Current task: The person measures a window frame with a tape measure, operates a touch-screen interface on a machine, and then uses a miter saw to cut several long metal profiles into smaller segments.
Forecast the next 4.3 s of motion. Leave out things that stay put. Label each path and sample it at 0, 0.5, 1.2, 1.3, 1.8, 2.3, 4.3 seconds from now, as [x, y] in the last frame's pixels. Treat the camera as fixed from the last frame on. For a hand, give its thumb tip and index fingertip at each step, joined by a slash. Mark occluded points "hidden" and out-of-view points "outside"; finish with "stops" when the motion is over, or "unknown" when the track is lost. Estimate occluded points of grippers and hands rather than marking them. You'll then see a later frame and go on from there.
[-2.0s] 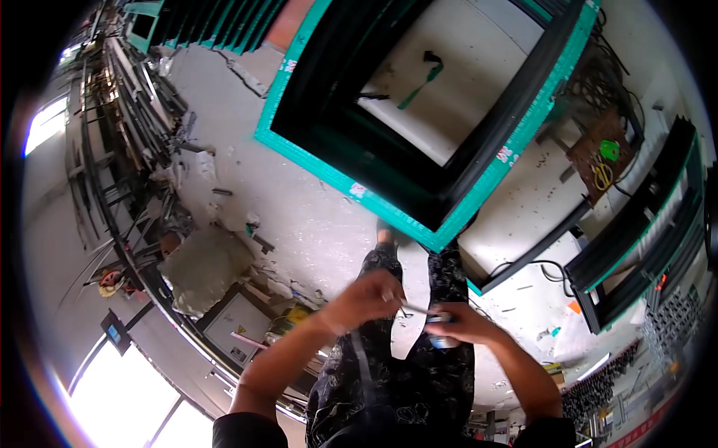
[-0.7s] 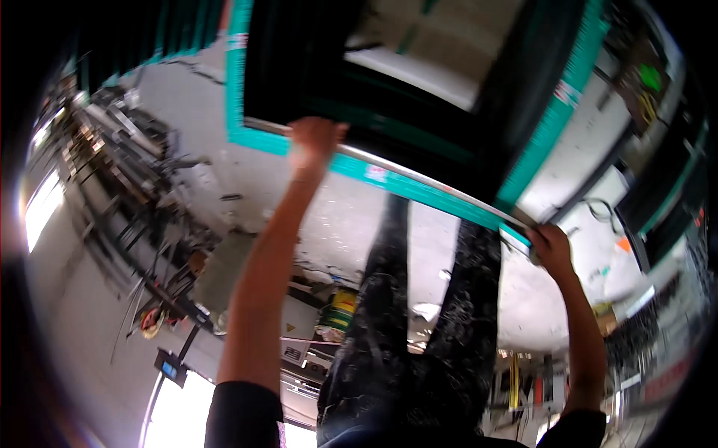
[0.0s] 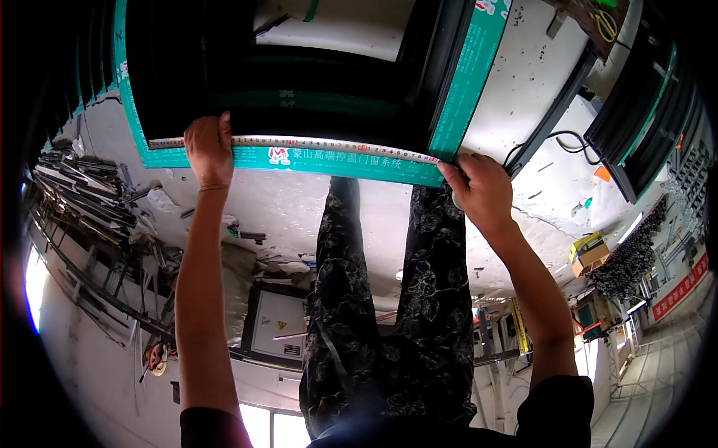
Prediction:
blue tape measure: [460, 179] [455, 173] [450, 174] [448, 173] [453, 172] [485, 284] hidden
left hand: [228, 115]/[221, 128] [219, 115]/[216, 125] [217, 115]/[212, 129] [216, 115]/[212, 129] [225, 114]/[220, 129] [239, 302]/[237, 308] unknown
right hand: [442, 167]/[466, 178] [438, 164]/[464, 174] [435, 165]/[461, 173] [434, 165]/[460, 173] [438, 164]/[461, 173] [444, 327]/[455, 308] [132, 327]/[131, 321]

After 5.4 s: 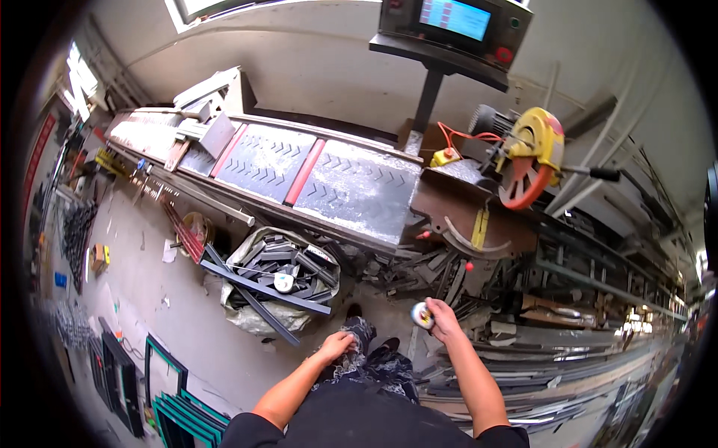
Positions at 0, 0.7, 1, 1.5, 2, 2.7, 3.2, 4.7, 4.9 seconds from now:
blue tape measure: [423, 316] [383, 226] stops
left hand: [351, 335]/[355, 341] [314, 280]/[317, 283] [321, 273]/[325, 276] [327, 261]/[332, 264] [318, 249]/[330, 259] [325, 238]/[327, 247] [326, 239]/[328, 250] [328, 240]/[328, 250] [333, 241]/[333, 249]
right hand: [426, 302]/[423, 302] [384, 214]/[387, 207] [472, 56]/[474, 41] [479, 56]/[477, 38] [447, 40]/[443, 22] [449, 39]/[446, 20] [452, 40]/[449, 25] [471, 54]/[470, 47] [472, 55]/[470, 48]

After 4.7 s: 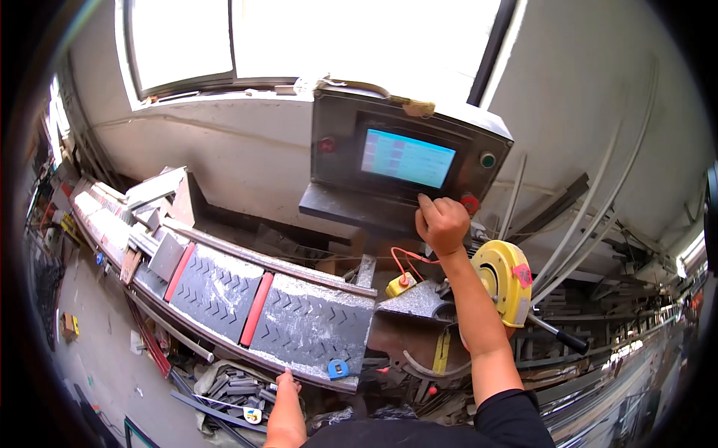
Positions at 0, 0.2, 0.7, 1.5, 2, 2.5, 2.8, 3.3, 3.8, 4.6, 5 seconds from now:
pair of dark gray metal profiles: [224, 414] [224, 414] [224, 414] [211, 411] [163, 369] [223, 346] [254, 344] [267, 350] [279, 354] [282, 360] [275, 358]
left hand: [286, 366]/[289, 373] [291, 368]/[292, 374] [255, 426]/[250, 432] [248, 435]/[242, 441] [217, 398]/[219, 390] [256, 364]/[254, 352] [268, 367]/[268, 342] [285, 364]/[284, 340] [297, 365]/[296, 349] [284, 362]/[285, 343] [287, 363]/[289, 337]
right hand: [427, 203]/[426, 195] [428, 201]/[426, 193] [451, 188]/[448, 177] [479, 177]/[484, 166] [299, 347]/[289, 336] [312, 388]/[312, 373] [346, 387]/[348, 373] [361, 407]/[361, 388] [367, 415]/[368, 393] [377, 403]/[379, 391] [369, 409]/[369, 398]

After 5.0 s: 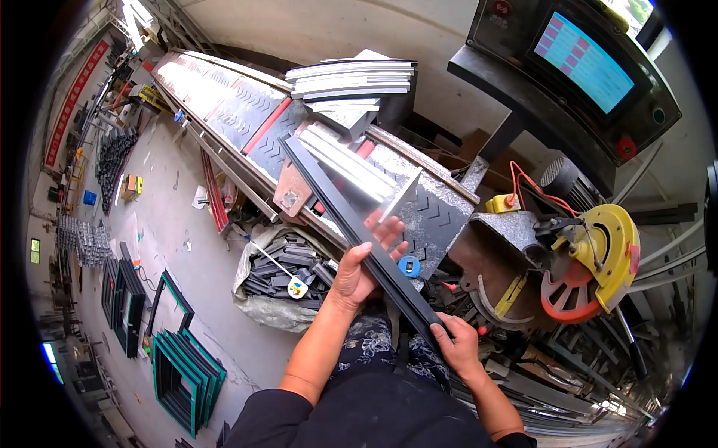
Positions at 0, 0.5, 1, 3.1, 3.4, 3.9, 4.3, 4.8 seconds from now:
pair of dark gray metal profiles: [361, 233] [418, 244] [459, 255] [472, 233] [470, 231] [472, 231] [472, 232] [465, 224]
yellow miter saw head: [597, 261] [597, 261] [597, 261] [597, 261] [596, 267] [552, 299] [538, 286] [539, 277]
left hand: [371, 243]/[383, 213] [435, 253]/[436, 254] [462, 252]/[466, 255] [458, 234]/[461, 224] [455, 232]/[457, 223] [457, 232]/[462, 221] [452, 226]/[454, 218] [449, 221]/[449, 213]
right hand: [432, 327]/[436, 314] [458, 324]/[468, 309] [492, 319]/[499, 309] [649, 364]/[650, 351] [621, 362]/[628, 348] [506, 389]/[510, 393] [499, 380]/[501, 387] [497, 377]/[497, 381]

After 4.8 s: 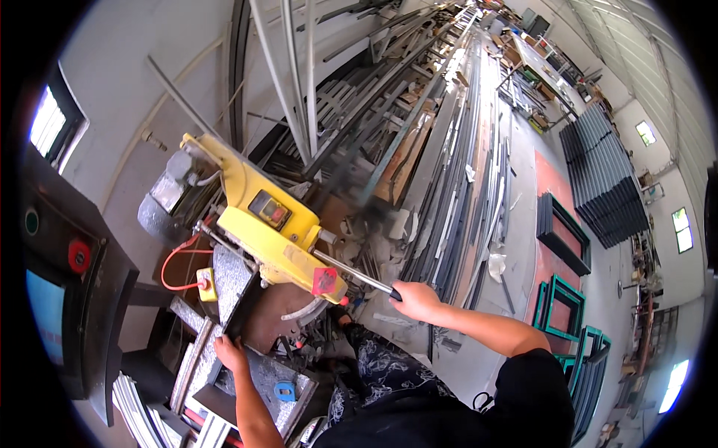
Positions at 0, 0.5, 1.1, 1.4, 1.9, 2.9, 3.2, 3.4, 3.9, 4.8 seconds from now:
pair of dark gray metal profiles: [237, 321] [239, 315] [238, 314] [237, 315] [238, 316] [351, 374] [352, 379] [347, 378] [354, 377] outside
yellow miter saw head: [278, 246] [280, 250] [279, 251] [277, 251] [276, 247] [232, 214] stops
small gray metal offcut: hidden hidden hidden hidden hidden hidden hidden hidden [371, 286] [369, 329]
left hand: [237, 340]/[229, 341] [237, 339]/[228, 339] [236, 339]/[226, 338] [235, 340]/[226, 339] [237, 341]/[228, 338] [351, 408]/[335, 405] [353, 400]/[333, 390] [345, 398]/[330, 385] [342, 409]/[330, 403] outside
right hand: [392, 300]/[398, 295] [390, 301]/[395, 297] [385, 301]/[389, 297] [381, 302]/[387, 296] [391, 299]/[398, 293] [284, 253]/[283, 251] [279, 263]/[279, 263] [283, 264]/[281, 260] [371, 296]/[374, 291] [368, 325]/[372, 327]

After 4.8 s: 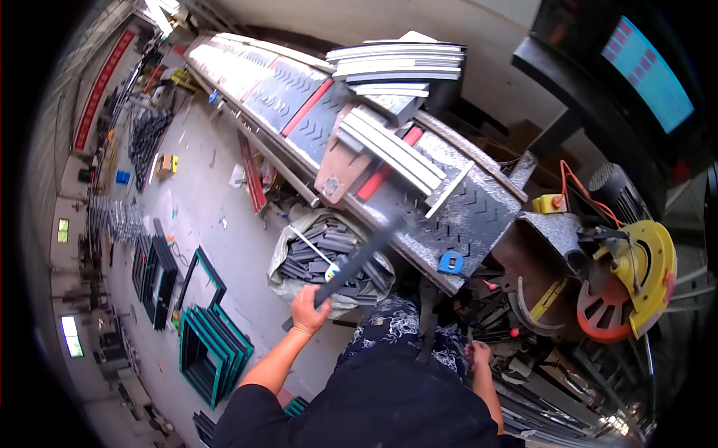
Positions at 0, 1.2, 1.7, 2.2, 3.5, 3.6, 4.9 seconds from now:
pair of dark gray metal profiles: [346, 272] [311, 270] stops
long dark gray metal profile: hidden hidden [543, 291] [551, 283] [551, 261] stops
left hand: [330, 300]/[318, 289] [374, 263]/[373, 259] [496, 262]/[504, 250] [482, 208]/[486, 204] [494, 214]/[497, 206] stops
right hand: [473, 340]/[470, 342] [572, 323]/[574, 323] [522, 265]/[522, 265] [528, 276]/[524, 279] [527, 345]/[527, 342] [571, 389]/[573, 386] [660, 367]/[667, 362]

